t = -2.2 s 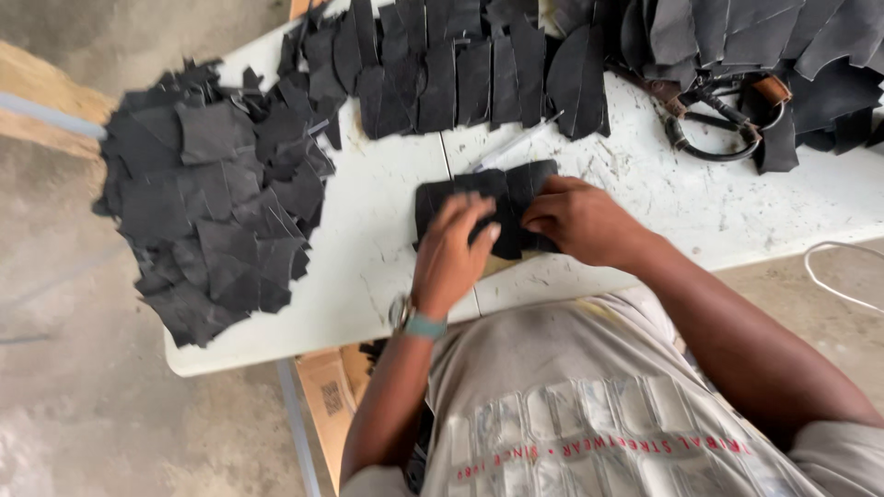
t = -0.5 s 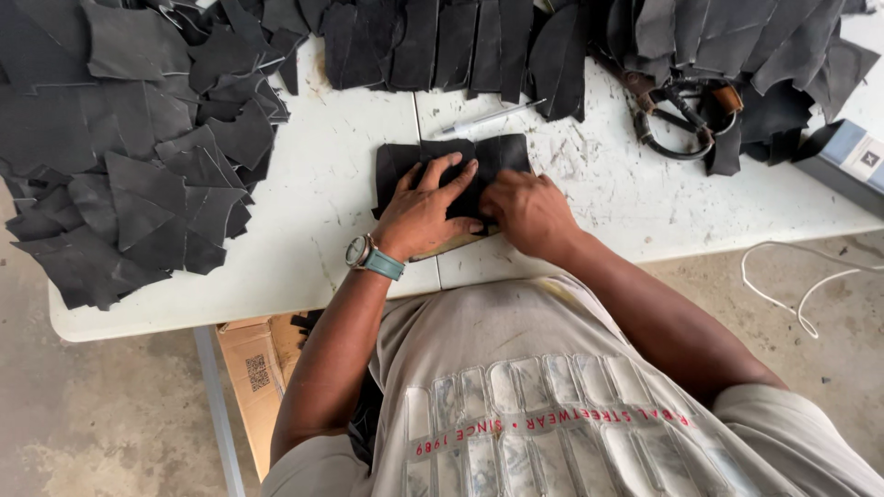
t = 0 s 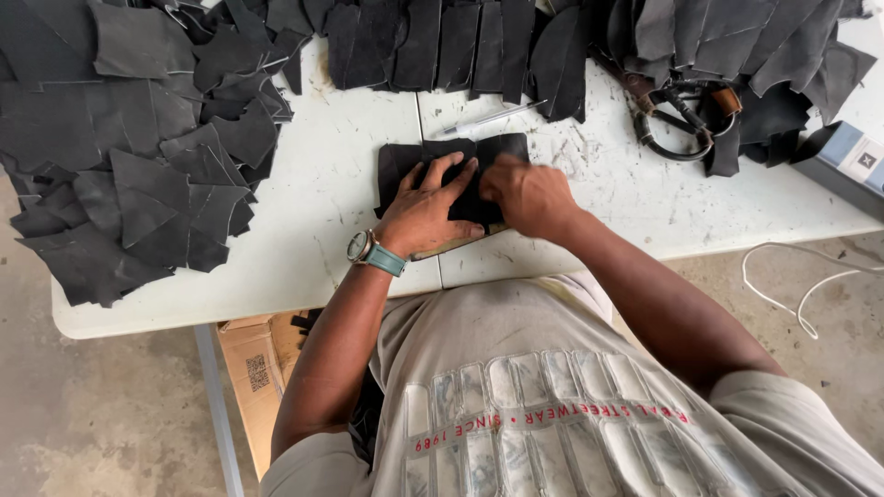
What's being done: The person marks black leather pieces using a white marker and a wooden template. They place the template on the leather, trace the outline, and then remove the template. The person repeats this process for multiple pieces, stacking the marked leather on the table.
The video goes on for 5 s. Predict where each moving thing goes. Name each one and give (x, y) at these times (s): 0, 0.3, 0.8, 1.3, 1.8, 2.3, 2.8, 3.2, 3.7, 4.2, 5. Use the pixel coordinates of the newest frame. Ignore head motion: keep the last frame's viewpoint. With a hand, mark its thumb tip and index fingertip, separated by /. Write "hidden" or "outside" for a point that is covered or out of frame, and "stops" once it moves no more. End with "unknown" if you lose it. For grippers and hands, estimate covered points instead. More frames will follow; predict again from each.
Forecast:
black patchwork leather piece: (468, 182) (468, 183) (472, 182) (467, 183) (467, 186) (458, 173) (456, 170) (463, 168) (477, 162) (484, 163) (472, 160)
left hand: (483, 239)/(471, 164) (474, 233)/(473, 164) (476, 233)/(474, 163) (473, 233)/(469, 163) (472, 227)/(469, 164) (473, 227)/(462, 165) (483, 215)/(477, 212) (484, 215)/(475, 214) (486, 180)/(478, 182) stops
right hand: (490, 184)/(490, 189) (495, 199)/(491, 204) (496, 212)/(494, 215) (491, 217)/(490, 217) (502, 205)/(489, 180) (465, 221)/(475, 176) (514, 229)/(507, 216) stops

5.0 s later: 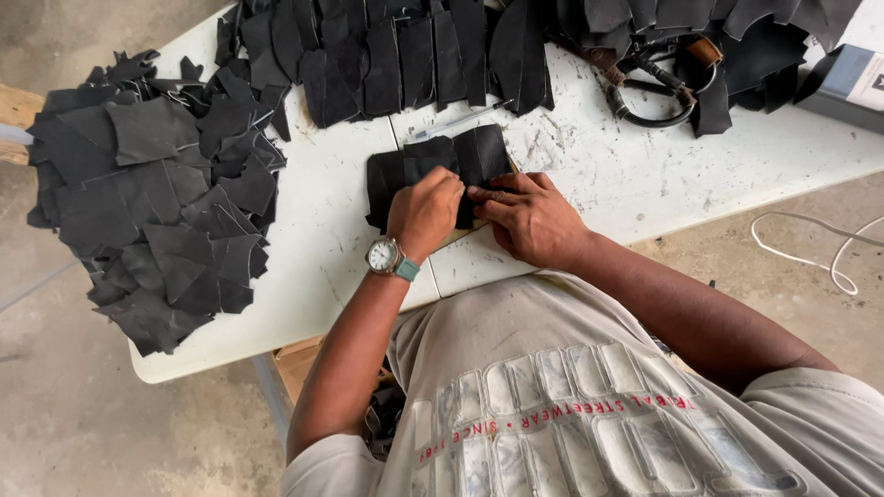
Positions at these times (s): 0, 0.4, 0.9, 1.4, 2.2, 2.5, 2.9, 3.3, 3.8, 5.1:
black patchwork leather piece: (442, 163) (441, 156) (454, 159) (448, 156) (436, 178) stops
left hand: (461, 179)/(457, 182) (465, 177)/(459, 181) (462, 171)/(455, 180) (457, 184)/(459, 158) (455, 218)/(449, 191) (475, 243)/(476, 224) (472, 222)/(468, 222) (473, 213)/(470, 213) (471, 209)/(468, 215) (471, 237)/(474, 213)
right hand: (497, 224)/(485, 211) (497, 225)/(485, 209) (496, 218)/(483, 208) (494, 224)/(484, 207) (498, 225)/(479, 201) (499, 227)/(480, 195) (498, 224)/(493, 209) (501, 223)/(493, 214) (502, 222)/(494, 209) (516, 252)/(501, 219)

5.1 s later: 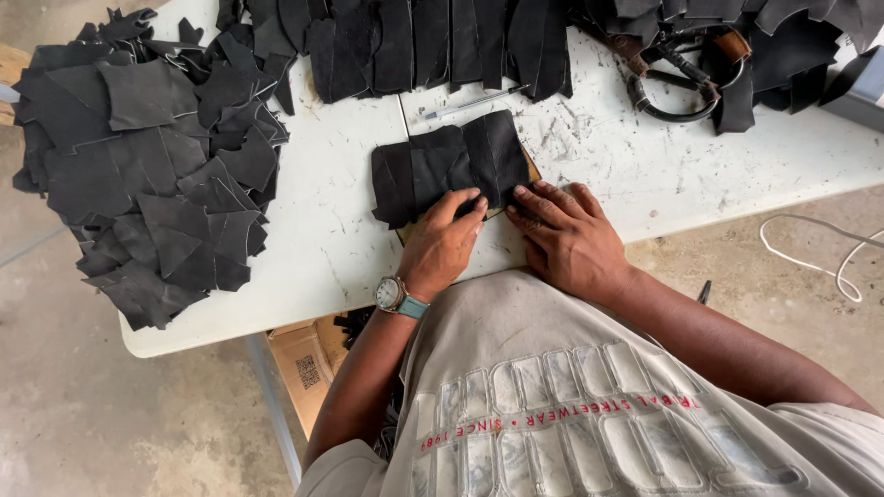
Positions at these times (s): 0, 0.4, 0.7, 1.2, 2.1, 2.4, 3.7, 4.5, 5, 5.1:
black patchwork leather piece: (450, 168) (451, 167) (470, 166) (458, 148) (452, 163) (446, 162) (445, 161) (458, 198) (428, 204) (425, 204)
white marker pen: (477, 107) (477, 107) (477, 107) (477, 107) (477, 107) (477, 107) (477, 107) (477, 107) (504, 89) (502, 82)
left hand: (480, 227)/(484, 202) (479, 225)/(483, 202) (486, 186)/(477, 159) (472, 174)/(468, 171) (457, 157)/(455, 148) (474, 204)/(471, 204) (472, 229)/(474, 225) (448, 164)/(452, 123) (408, 174)/(411, 159) (395, 180)/(385, 151)
right hand: (525, 243)/(511, 210) (526, 242)/(510, 207) (508, 242)/(498, 196) (508, 231)/(495, 187) (488, 230)/(474, 191) (504, 226)/(491, 186) (503, 223)/(491, 186) (509, 189)/(500, 141) (502, 119)/(476, 96) (508, 115)/(488, 90)

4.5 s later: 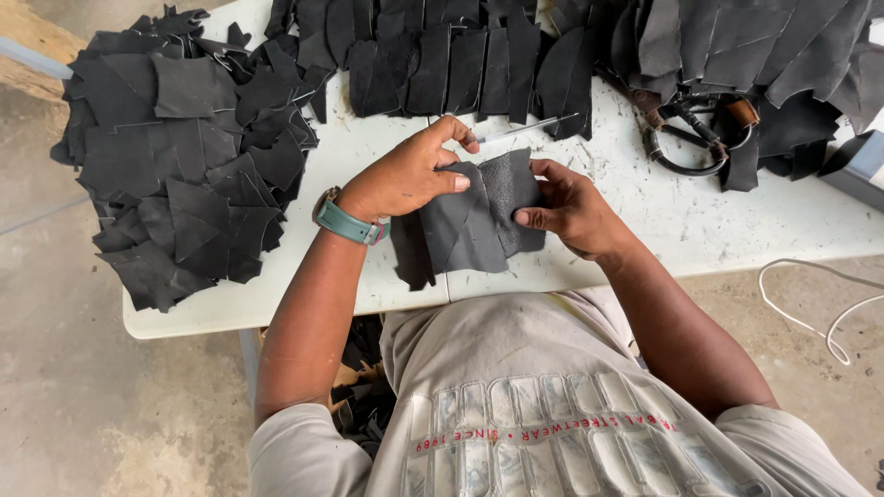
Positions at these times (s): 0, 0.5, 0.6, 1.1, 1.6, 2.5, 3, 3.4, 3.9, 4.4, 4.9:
black patchwork leather piece: (470, 218) (422, 219) (416, 218) (415, 223) (407, 212) (407, 146) (459, 217) (440, 126) (470, 204) (464, 211) (461, 216)
yellow wooden template: (466, 241) (466, 241) (466, 241) (500, 202) (535, 100) (438, 189) (436, 168) (451, 173) (456, 166) (455, 169) (449, 173)
white marker pen: (522, 128) (530, 125) (532, 118) (540, 169) (710, 79) (510, 117) (549, 141) (557, 116) (547, 119) (554, 119) (568, 121)
left hand: (465, 185)/(474, 149) (423, 191)/(426, 177) (410, 196)/(402, 168) (386, 233)/(363, 213) (341, 200)/(377, 189) (394, 198)/(388, 165) (385, 172)/(379, 139) (388, 186)/(384, 167) (390, 176)/(387, 173) (406, 176)/(397, 171) (398, 182)/(388, 170)
right hand: (518, 215)/(514, 171) (515, 151)/(493, 128) (521, 148)/(505, 124) (525, 201)/(552, 160) (675, 91)/(672, 93) (533, 151)/(504, 115) (568, 103)/(537, 153) (523, 155)/(534, 154) (530, 140)/(530, 135) (540, 143)/(537, 134) (546, 153)/(548, 149)

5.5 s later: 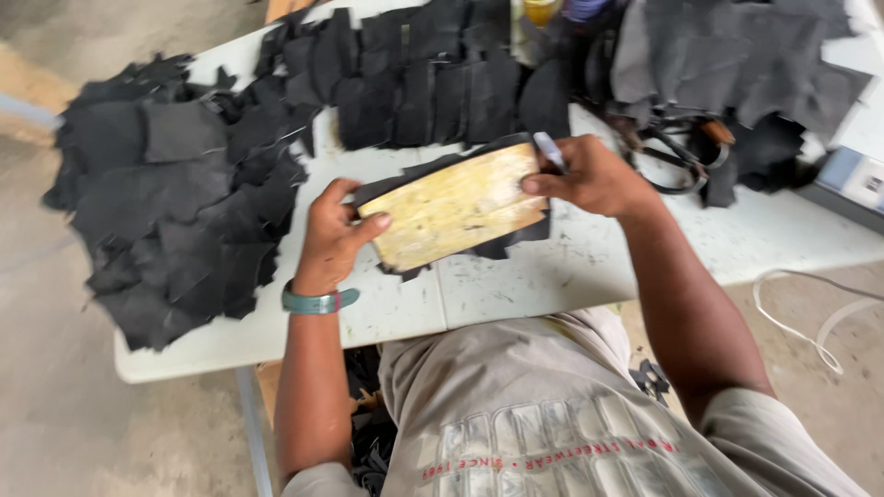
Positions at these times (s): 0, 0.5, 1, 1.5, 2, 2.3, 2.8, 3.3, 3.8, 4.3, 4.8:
black patchwork leather piece: (477, 248) (480, 249) (480, 258) (477, 257) (450, 189) stops
yellow wooden template: (453, 206) (468, 203) (471, 221) (466, 224) (464, 221) (480, 226) (498, 201) (484, 206) (501, 198) stops
white marker pen: (551, 153) (565, 147) (537, 177) (534, 185) (556, 138) (488, 149) (383, 219) (392, 230) (383, 204) (381, 184) (385, 225)
left hand: (388, 218)/(374, 189) (397, 211)/(376, 165) (413, 225)/(404, 199) (415, 224)/(398, 196) (467, 244)/(476, 217) (504, 244)/(493, 213) (503, 246)/(490, 226) (496, 232)/(484, 191) (514, 243)/(492, 228) (510, 246)/(485, 219) (501, 245)/(486, 205)
right hand: (523, 185)/(525, 179) (537, 178)/(541, 178) (526, 206)/(554, 200) (514, 215)/(556, 185) (526, 164)/(542, 155) (457, 159)/(455, 171) (388, 251)/(395, 237) (402, 254)/(422, 238) (393, 234)/(414, 217) (383, 213)/(395, 203) (392, 254)/(406, 237)

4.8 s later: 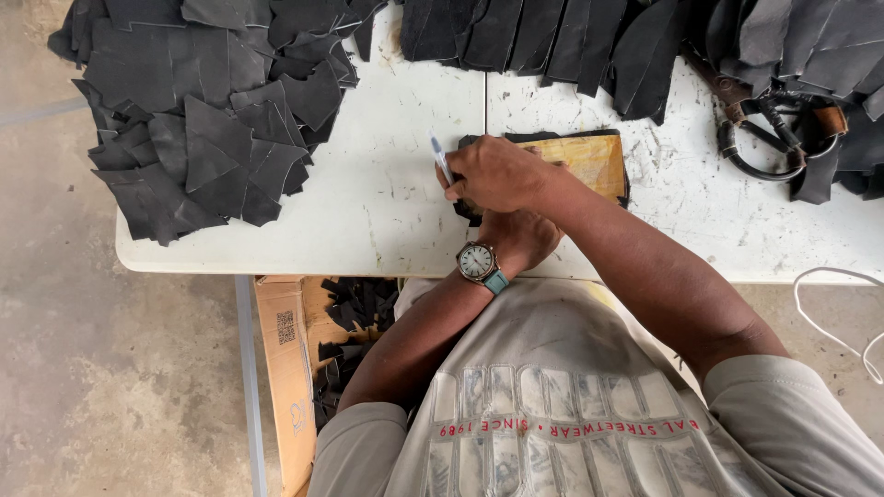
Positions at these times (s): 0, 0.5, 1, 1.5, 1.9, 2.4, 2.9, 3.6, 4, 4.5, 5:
yellow wooden template: (573, 163) (572, 164) (577, 164) (570, 161) (574, 163) (527, 183) stops
white marker pen: (443, 164) (445, 137) (451, 124) (444, 165) (453, 120) (467, 99) (565, 88) (535, 112) (455, 102) (530, 98) (636, 93)
left hand: (564, 212)/(560, 164) (573, 215)/(547, 214) (573, 220)/(547, 197) (567, 214)/(555, 192) (571, 217)/(550, 202) (575, 214)/(561, 170) (565, 219)/(557, 175) (570, 218)/(569, 166) (571, 221)/(558, 170) stops
right hand: (446, 198)/(463, 182) (446, 165)/(464, 153) (451, 150)/(463, 142) (452, 203)/(474, 183) (449, 150)/(460, 147) (461, 146)/(468, 136) (540, 131)/(542, 124) (554, 139)/(550, 117) (449, 146)/(454, 138) (510, 140)/(517, 133) (608, 132)/(610, 126)

